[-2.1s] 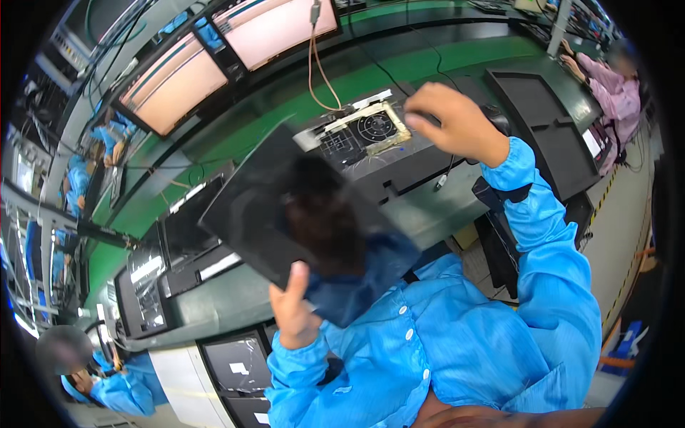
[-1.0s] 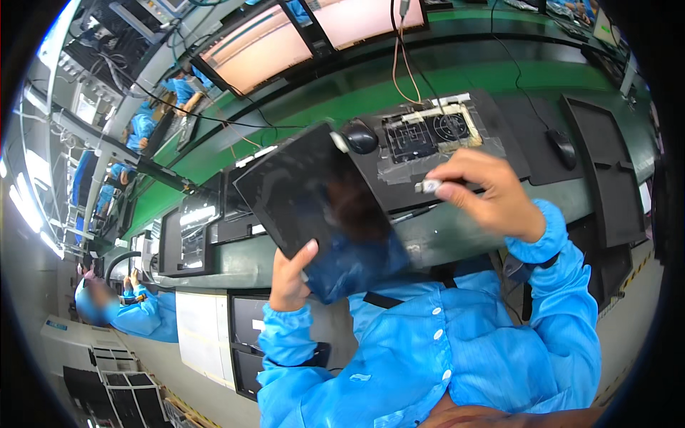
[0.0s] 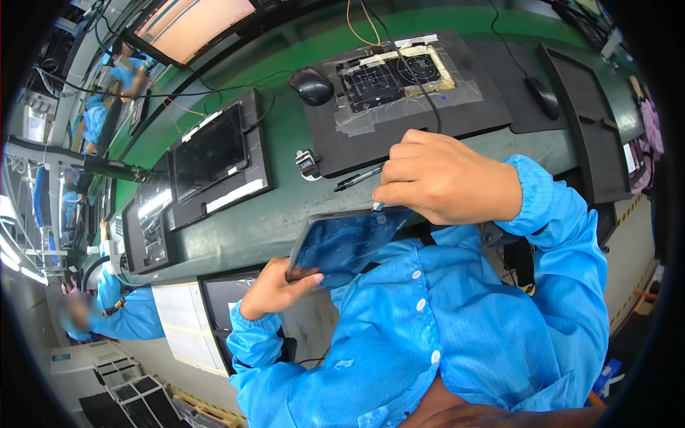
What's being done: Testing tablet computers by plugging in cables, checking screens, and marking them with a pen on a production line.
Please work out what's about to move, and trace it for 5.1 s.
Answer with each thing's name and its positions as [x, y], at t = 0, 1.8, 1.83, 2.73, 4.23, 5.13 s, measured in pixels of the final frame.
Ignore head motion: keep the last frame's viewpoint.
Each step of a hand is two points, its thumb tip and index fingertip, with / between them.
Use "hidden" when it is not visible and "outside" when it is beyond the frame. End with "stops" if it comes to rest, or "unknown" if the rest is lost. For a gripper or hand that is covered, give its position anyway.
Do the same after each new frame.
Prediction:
black tablet in protective film: [345, 244] [410, 82] [410, 82] [403, 79] stops
black two-compartment foam tray: [586, 121] [586, 121] [586, 121] [617, 164] hidden hidden
black pen: [359, 178] [359, 178] [359, 178] [359, 178] [366, 191] [247, 294]
black cable with white-tagged plug: [380, 205] [476, 68] stops
left hand: [319, 280]/[313, 270] [392, 132]/[361, 93] [391, 132]/[361, 94] [447, 243]/[454, 231] [286, 252]/[276, 250] [292, 312]/[259, 310]
right hand: [400, 203]/[384, 198] [468, 114]/[463, 82] [468, 115]/[463, 83] [592, 221]/[601, 222] [400, 169]/[391, 165] [251, 300]/[254, 300]

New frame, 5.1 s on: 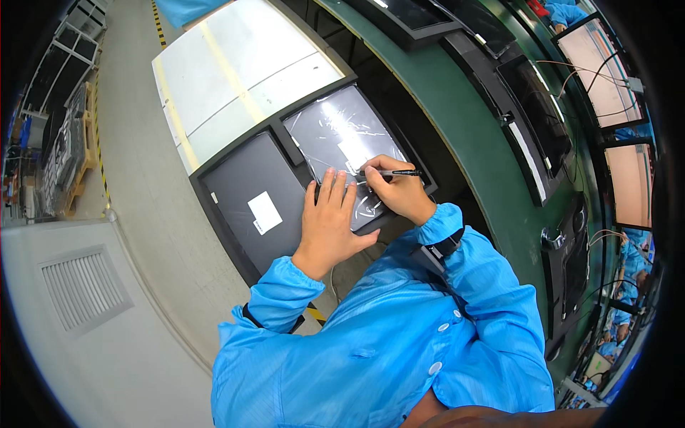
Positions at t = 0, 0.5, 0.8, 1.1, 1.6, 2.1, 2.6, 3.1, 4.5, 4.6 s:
black two-compartment foam tray: hidden hidden hidden hidden hidden hidden [515, 411] [487, 415] [329, 189] [316, 199]
black foam tray with two labelled tablets: [305, 177] [305, 177] [305, 177] [305, 177] [299, 180] [252, 91] [239, 70] [227, 50] stops
black pen: [392, 172] [370, 188] [285, 231] [287, 228] [418, 167] [528, 315] [495, 391] [461, 418] [522, 306] [521, 305]
left hand: [371, 231]/[352, 184] [376, 232]/[366, 190] [375, 211]/[371, 179] [374, 211]/[369, 182] [358, 237]/[358, 206] [279, 136]/[276, 109] [357, 110]/[351, 101] [505, 318]/[507, 308] [312, 240]/[324, 229] [314, 234]/[327, 223]
right hand: [368, 172]/[364, 172] [342, 189]/[337, 184] [274, 241]/[268, 232] [277, 231]/[270, 222] [383, 157]/[353, 163] [518, 299]/[514, 286] [490, 377]/[502, 384] [468, 418]/[474, 424] [509, 298]/[519, 294] [508, 297]/[519, 291]

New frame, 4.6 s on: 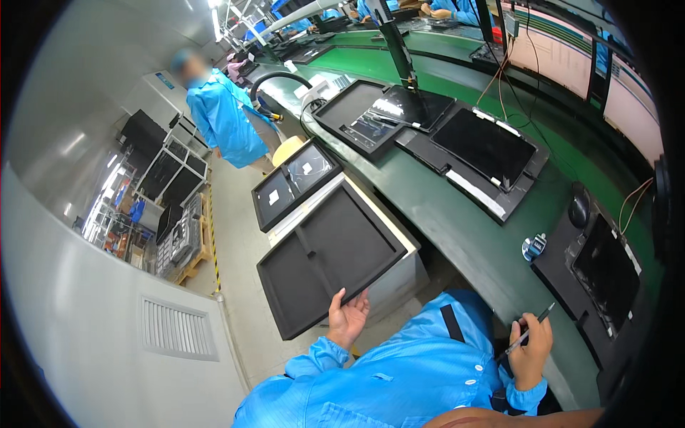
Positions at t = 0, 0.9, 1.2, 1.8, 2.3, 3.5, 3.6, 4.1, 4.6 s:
black tablet in protective film: [484, 147] [484, 147] [484, 147] [484, 147] [485, 147] [374, 164] [359, 202] [356, 238] [358, 233]
black two-compartment foam tray: [330, 258] [345, 256] [344, 254] [361, 247] stops
black pen: [528, 332] [548, 312] [539, 308] [539, 273] hidden [553, 307] stops
black cable with black plug: hidden [529, 176] [529, 176] [529, 176] [528, 179] [534, 200] stops
left hand: [340, 287]/[353, 284] [388, 276]/[382, 246] [388, 274]/[382, 245] [435, 264]/[441, 239] [490, 201]/[489, 159] [355, 175]/[356, 168] [325, 193]/[332, 186] [331, 227]/[329, 224] [443, 241]/[444, 236]
right hand: [516, 329]/[525, 318] [527, 330]/[542, 317] [522, 328]/[530, 318] [538, 281]/[547, 267] [524, 190]/[529, 182] [579, 173]/[587, 151] [582, 183]/[590, 164] [571, 199]/[587, 177] [561, 200]/[573, 188]

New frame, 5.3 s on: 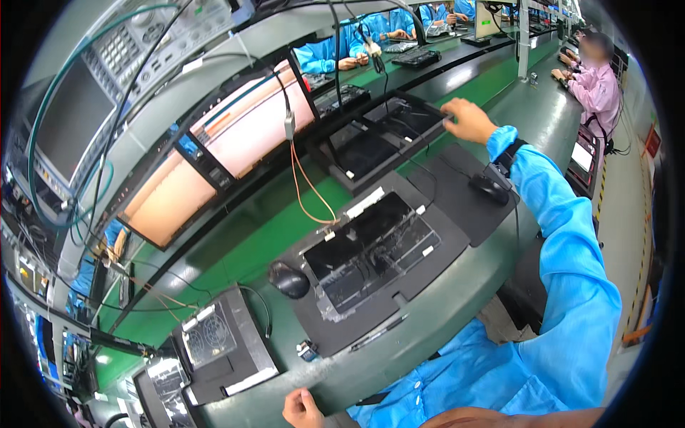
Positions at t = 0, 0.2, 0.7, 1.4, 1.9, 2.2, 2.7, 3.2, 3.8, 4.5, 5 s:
black tablet in protective film: [362, 150] [359, 154] [398, 125] [501, 129] [497, 113] [511, 111] [318, 355] [232, 422] [237, 405] [234, 385] [213, 344]
black foam tray with glossy tablets: [383, 139] [379, 141] [424, 122] [522, 159] stops
black cable with black plug: [268, 332] [268, 332] [268, 332] [268, 332] [268, 332] [268, 332] [270, 326] [272, 321] [250, 397] [258, 367] hidden
left hand: [306, 390]/[306, 389] [306, 389]/[306, 389] [307, 389]/[309, 389] [302, 384]/[304, 385] [314, 379]/[314, 378] [313, 389]/[307, 385] [327, 418]/[326, 371] outside [241, 422]/[238, 413] [233, 393]/[236, 382] [212, 350]/[223, 338]
right hand: [444, 124]/[442, 113] [435, 142]/[433, 127] [479, 129]/[484, 115] [531, 154]/[533, 156] [516, 114]/[518, 121] [534, 101]/[529, 101] [371, 294]/[359, 284] [279, 319]/[274, 311] [266, 398]/[256, 390] [268, 378]/[261, 362] [260, 352]/[241, 321]

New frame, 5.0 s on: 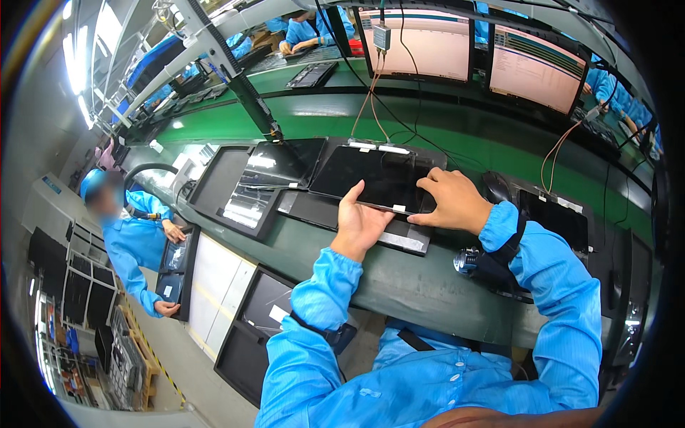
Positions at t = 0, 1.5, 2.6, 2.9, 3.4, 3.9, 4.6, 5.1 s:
black tablet in protective film: [555, 223] [563, 238] [257, 369] [248, 368] hidden hidden hidden hidden
black tablet in protective film: [283, 164] [283, 164] [283, 164] [283, 164] [283, 164] [283, 164] [283, 164] [264, 164]
black cable with white-tagged plug: hidden [585, 245] [556, 291] [542, 308] stops
left hand: [370, 183]/[388, 182] [542, 281]/[543, 237] [234, 372]/[240, 366] [241, 384]/[232, 373] [356, 306]/[354, 307] [479, 300]/[477, 301] [244, 195]/[246, 195] [238, 180]/[235, 161]
right hand: [414, 224]/[421, 186] [583, 251]/[582, 245] [535, 273]/[532, 258] [571, 268]/[574, 253] [607, 284]/[620, 274] [603, 289]/[613, 278] [586, 298]/[592, 282] [552, 313]/[561, 297]

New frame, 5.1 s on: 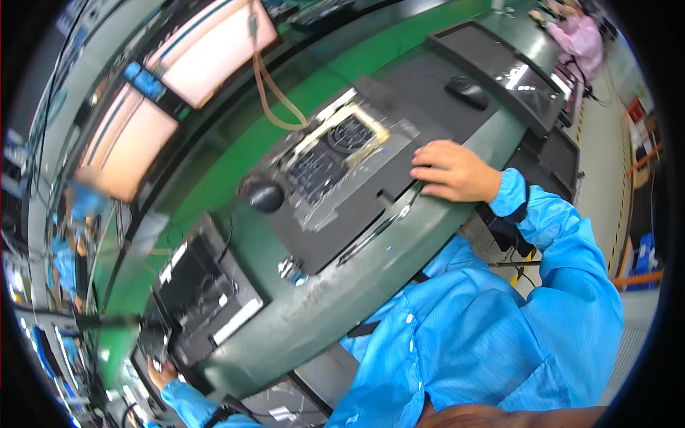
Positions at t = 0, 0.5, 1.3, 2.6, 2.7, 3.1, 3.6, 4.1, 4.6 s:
black tablet in protective film: [157, 337] [126, 328] [252, 297] [356, 141] [360, 135] [347, 150] [343, 152] [339, 154] [327, 182]
black cable with white-tagged plug: [406, 211] [401, 205] [323, 265] [423, 85] [421, 86] [398, 104] stops
left hand: [162, 363]/[146, 354] [136, 380]/[133, 371] [243, 345]/[240, 333] [391, 230]/[391, 226] [367, 219]/[346, 206] [362, 199]/[299, 181] [355, 199]/[306, 182] [361, 188]/[309, 176] [390, 239]/[356, 218]
right hand: [427, 193]/[415, 176] [406, 211]/[404, 202] [341, 270]/[332, 258] [421, 102]/[407, 106] [419, 101]/[408, 104] [395, 116]/[391, 119] [410, 152]/[402, 126] [413, 142]/[405, 122] [397, 217]/[388, 213]

